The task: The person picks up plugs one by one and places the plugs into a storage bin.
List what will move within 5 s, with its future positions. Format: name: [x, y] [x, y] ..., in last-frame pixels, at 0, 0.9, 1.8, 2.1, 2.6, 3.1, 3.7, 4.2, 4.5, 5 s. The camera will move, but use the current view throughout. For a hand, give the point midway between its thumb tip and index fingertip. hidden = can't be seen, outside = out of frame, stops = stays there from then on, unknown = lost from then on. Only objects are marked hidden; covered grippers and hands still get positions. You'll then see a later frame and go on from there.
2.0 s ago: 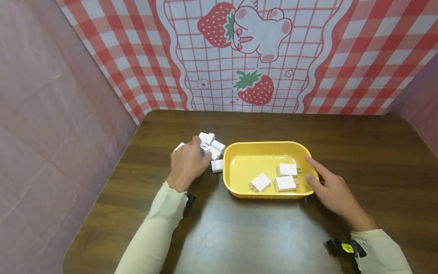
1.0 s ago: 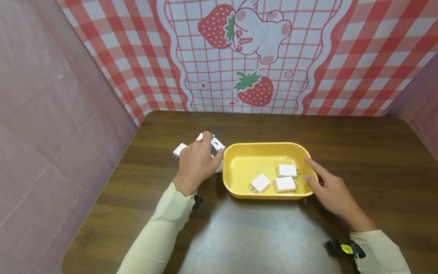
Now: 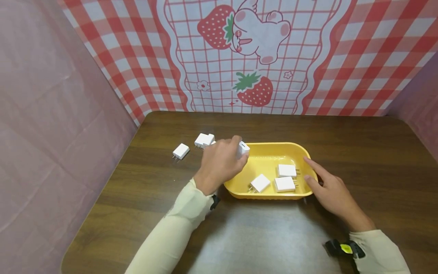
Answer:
white plug adapter: [244, 148] [264, 153] hidden hidden hidden hidden [270, 162] stops
left hand: [247, 148] [265, 153] [269, 163] [274, 162] [278, 162] [278, 160] [261, 143] [242, 142] [227, 142] [197, 148]

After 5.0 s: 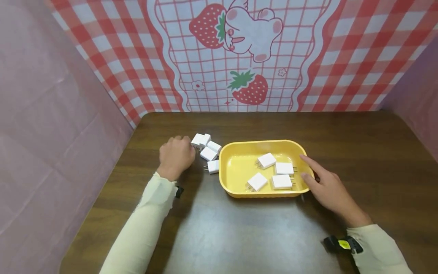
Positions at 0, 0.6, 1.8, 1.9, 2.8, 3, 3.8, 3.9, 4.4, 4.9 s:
white plug adapter: [179, 150] [183, 148] [185, 155] [186, 155] [190, 147] [191, 144] [196, 136] [198, 135] [214, 137] [230, 141]
left hand: [193, 148] [186, 149] [189, 156] [189, 155] [197, 146] [198, 144] [203, 133] [206, 133] [221, 135] [236, 139]

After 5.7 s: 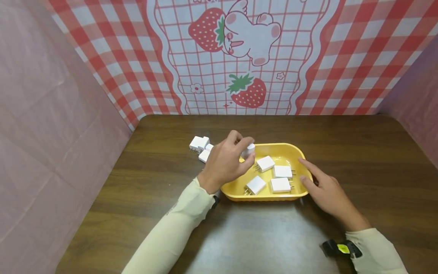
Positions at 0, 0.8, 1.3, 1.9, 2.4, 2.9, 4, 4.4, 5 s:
white plug adapter: [248, 150] [256, 161] [254, 162] [252, 167] [246, 170] stops
left hand: [256, 148] [259, 159] [257, 160] [253, 166] [252, 161] [238, 147] [207, 137] [205, 143] [205, 148]

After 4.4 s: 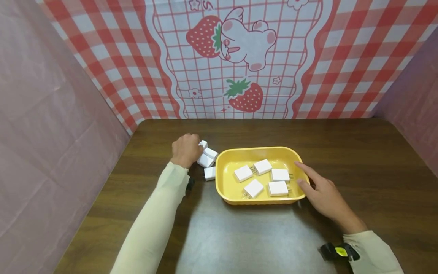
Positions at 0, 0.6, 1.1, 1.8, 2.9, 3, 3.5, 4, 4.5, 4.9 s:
white plug adapter: hidden hidden [199, 154] [193, 158] [191, 159] [191, 159] [191, 160] [189, 160] [188, 156] [189, 152]
left hand: [203, 146] [203, 151] [199, 157] [195, 160] [195, 161] [196, 160] [196, 160] [193, 158] [193, 155] [195, 151]

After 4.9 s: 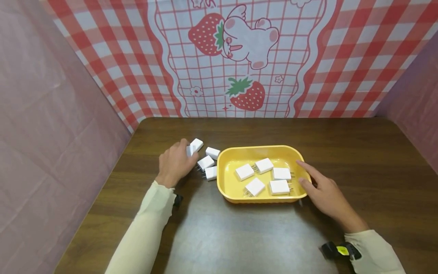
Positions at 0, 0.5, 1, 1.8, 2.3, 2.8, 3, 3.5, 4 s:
white plug adapter: [190, 151] [192, 149] [198, 147] [215, 147] [232, 156] [239, 168] [240, 171] [241, 176] [241, 182]
left hand: [196, 149] [199, 146] [205, 144] [223, 143] [240, 152] [248, 166] [249, 169] [247, 174] [245, 181]

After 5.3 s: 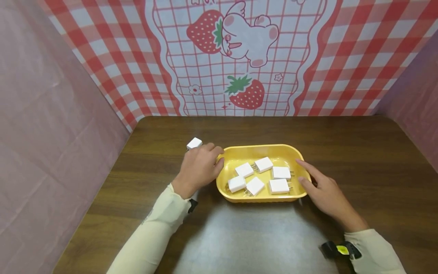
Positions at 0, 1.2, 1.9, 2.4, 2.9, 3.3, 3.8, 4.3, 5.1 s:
left hand: [226, 156] [198, 148] [203, 141] [203, 144] [202, 146] [203, 144] [201, 147] stops

